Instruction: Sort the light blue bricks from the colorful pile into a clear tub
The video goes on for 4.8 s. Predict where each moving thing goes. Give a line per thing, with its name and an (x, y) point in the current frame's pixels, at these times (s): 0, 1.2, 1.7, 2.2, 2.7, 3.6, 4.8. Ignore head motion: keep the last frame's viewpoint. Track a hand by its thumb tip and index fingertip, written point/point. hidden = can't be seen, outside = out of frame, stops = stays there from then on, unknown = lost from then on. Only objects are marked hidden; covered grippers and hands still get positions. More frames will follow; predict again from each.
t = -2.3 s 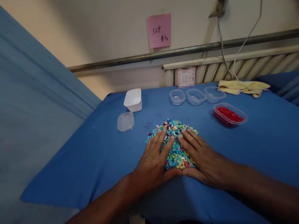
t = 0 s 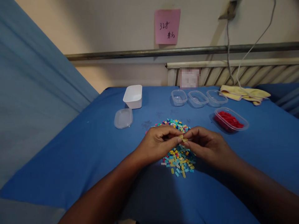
small yellow brick: (183, 138) (182, 134) (183, 134) (183, 132) (182, 132) (188, 131) hidden
left hand: (183, 140)/(185, 139) (184, 138)/(182, 137) (186, 137)/(182, 136) (184, 136)/(184, 137) (182, 134)/(183, 134) (171, 121)/(175, 125) (186, 147)/(186, 143)
right hand: (183, 144)/(183, 141) (182, 136)/(184, 136) (184, 135)/(183, 136) (183, 132)/(184, 136) (184, 136)/(181, 135) (187, 135)/(183, 131) (193, 139)/(189, 139)

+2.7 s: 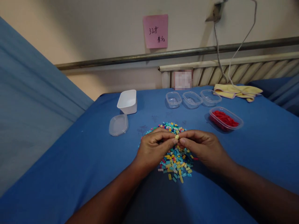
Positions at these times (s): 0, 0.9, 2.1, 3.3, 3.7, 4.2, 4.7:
small yellow brick: (177, 137) (183, 135) hidden hidden hidden hidden hidden
small yellow brick: hidden hidden (187, 138) (183, 137) (182, 142) (182, 140) (172, 138)
left hand: (177, 139)/(178, 139) (166, 126)/(170, 129) (183, 151)/(183, 147) (186, 139)/(181, 138) (185, 143)/(179, 143) (188, 142)/(182, 135) (174, 141)/(177, 139)
right hand: (179, 141)/(177, 140) (183, 139)/(178, 135) (190, 142)/(186, 142) (185, 140)/(182, 140) (184, 146)/(181, 144) (187, 143)/(182, 141) (187, 154)/(183, 152)

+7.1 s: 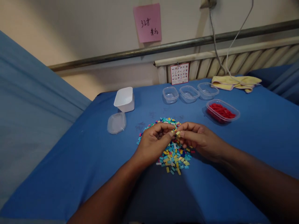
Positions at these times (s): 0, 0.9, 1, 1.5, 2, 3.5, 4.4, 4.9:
small yellow brick: hidden hidden hidden hidden hidden hidden (166, 127) (176, 132)
left hand: (175, 134)/(176, 130) (178, 134)/(175, 129) (178, 132)/(176, 130) (177, 135)/(179, 128) (177, 138)/(183, 129) (167, 128)/(163, 127) (171, 130)/(169, 124) (177, 136)/(179, 131)
right hand: (176, 133)/(178, 136) (175, 133)/(176, 135) (175, 131)/(176, 135) (174, 131)/(175, 136) (176, 131)/(177, 135) (188, 140)/(188, 144) (182, 139)/(181, 141) (180, 134)/(178, 135)

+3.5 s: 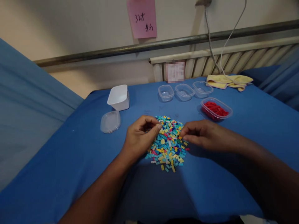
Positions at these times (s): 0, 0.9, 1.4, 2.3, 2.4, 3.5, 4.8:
small yellow brick: hidden (160, 126) (170, 131) (170, 131) (170, 131) hidden hidden
left hand: (161, 127)/(158, 126) (165, 129)/(163, 123) (172, 134)/(173, 130) (172, 132)/(171, 131) (172, 133)/(171, 133) (155, 131)/(161, 128) (176, 134)/(175, 130)
right hand: (183, 139)/(182, 143) (177, 138)/(176, 140) (174, 132)/(172, 133) (171, 134)/(169, 132) (171, 135)/(169, 133) (182, 142)/(184, 144) (174, 134)/(174, 129)

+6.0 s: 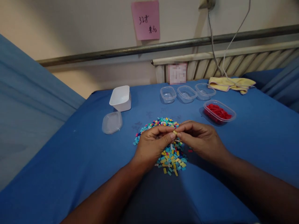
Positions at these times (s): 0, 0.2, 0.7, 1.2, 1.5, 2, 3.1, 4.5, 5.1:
left hand: (179, 135)/(174, 131) (179, 135)/(175, 131) (177, 136)/(174, 132) (161, 133)/(167, 132) (161, 137)/(165, 137) (178, 142)/(180, 137) (175, 133)/(177, 129) (178, 132)/(175, 130) (180, 135)/(175, 133)
right hand: (177, 134)/(176, 135) (177, 134)/(176, 133) (177, 134)/(177, 132) (178, 141)/(173, 141) (188, 136)/(184, 138) (191, 141)/(185, 144) (182, 131)/(180, 131) (174, 132)/(175, 134) (173, 135)/(175, 136)

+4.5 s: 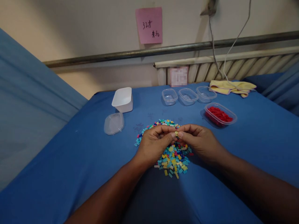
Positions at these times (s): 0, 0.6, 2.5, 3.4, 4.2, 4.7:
pile of colorful bricks: (168, 148) (168, 148) (165, 147) (162, 150) (163, 147) (166, 145)
clear tub of red bricks: (220, 115) (220, 115) (226, 95) (225, 98) stops
left hand: (179, 134)/(177, 132) (182, 137)/(177, 135) (177, 145)/(172, 126) (159, 134)/(164, 126) (149, 119)/(161, 122) (153, 123)/(160, 121)
right hand: (175, 134)/(176, 135) (175, 137)/(176, 138) (223, 95)/(231, 91) (176, 160)/(167, 136) (154, 179)/(151, 146) (138, 168)/(139, 144)

